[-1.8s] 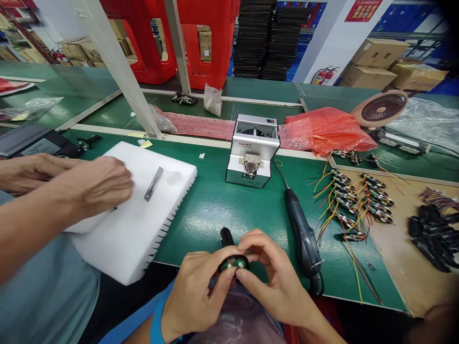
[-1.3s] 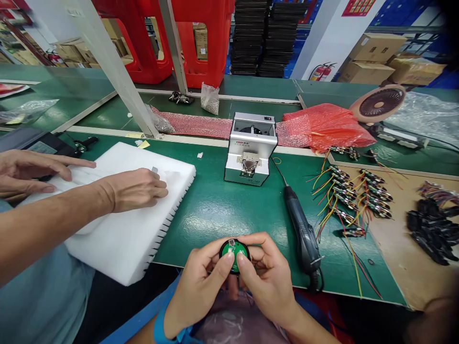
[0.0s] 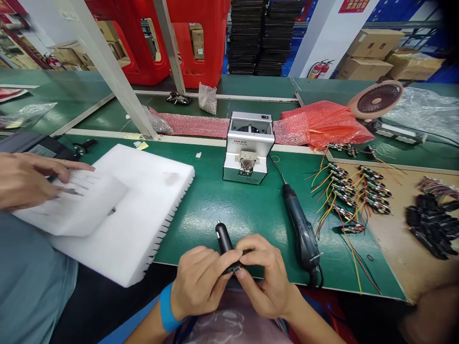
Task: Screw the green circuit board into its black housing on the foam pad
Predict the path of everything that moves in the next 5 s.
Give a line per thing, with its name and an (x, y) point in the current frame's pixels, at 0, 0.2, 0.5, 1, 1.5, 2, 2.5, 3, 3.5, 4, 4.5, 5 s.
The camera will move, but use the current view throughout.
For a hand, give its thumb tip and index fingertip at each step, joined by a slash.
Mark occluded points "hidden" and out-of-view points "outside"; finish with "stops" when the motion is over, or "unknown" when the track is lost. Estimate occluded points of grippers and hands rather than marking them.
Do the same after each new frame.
black housing with green circuit board: (228, 251) (229, 248) (233, 244) (231, 247) (227, 245) (226, 247) (227, 246) (231, 242) (227, 244) (224, 244) (226, 246) (227, 248)
left hand: (228, 271)/(240, 252) (228, 269)/(241, 249) (225, 259)/(231, 247) (222, 264)/(228, 256) (220, 260)/(223, 250) (225, 246)/(221, 247) (229, 247)/(217, 257) (231, 250)/(233, 235) (226, 258)/(231, 239) (219, 258)/(226, 241) (221, 257)/(228, 238) (224, 258)/(231, 240)
right hand: (243, 269)/(241, 264) (243, 269)/(242, 263) (241, 261)/(239, 255) (241, 265)/(236, 260) (233, 265)/(230, 254) (228, 260)/(228, 236) (231, 248)/(226, 234) (237, 248)/(234, 235) (240, 254)/(236, 248) (235, 253)/(232, 243) (236, 252)/(233, 248) (238, 251)/(237, 247)

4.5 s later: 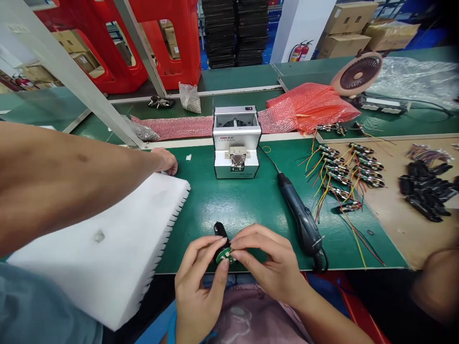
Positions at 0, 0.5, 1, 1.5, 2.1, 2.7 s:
left hand: (222, 260)/(225, 240) (225, 261)/(229, 242) (222, 260)/(228, 244) (224, 250)/(228, 237) (216, 249)/(226, 235) (224, 253)/(228, 232)
right hand: (235, 254)/(230, 250) (237, 252)/(234, 248) (235, 253)/(231, 249) (231, 252)/(226, 239) (233, 244)/(233, 239) (231, 244)/(231, 239)

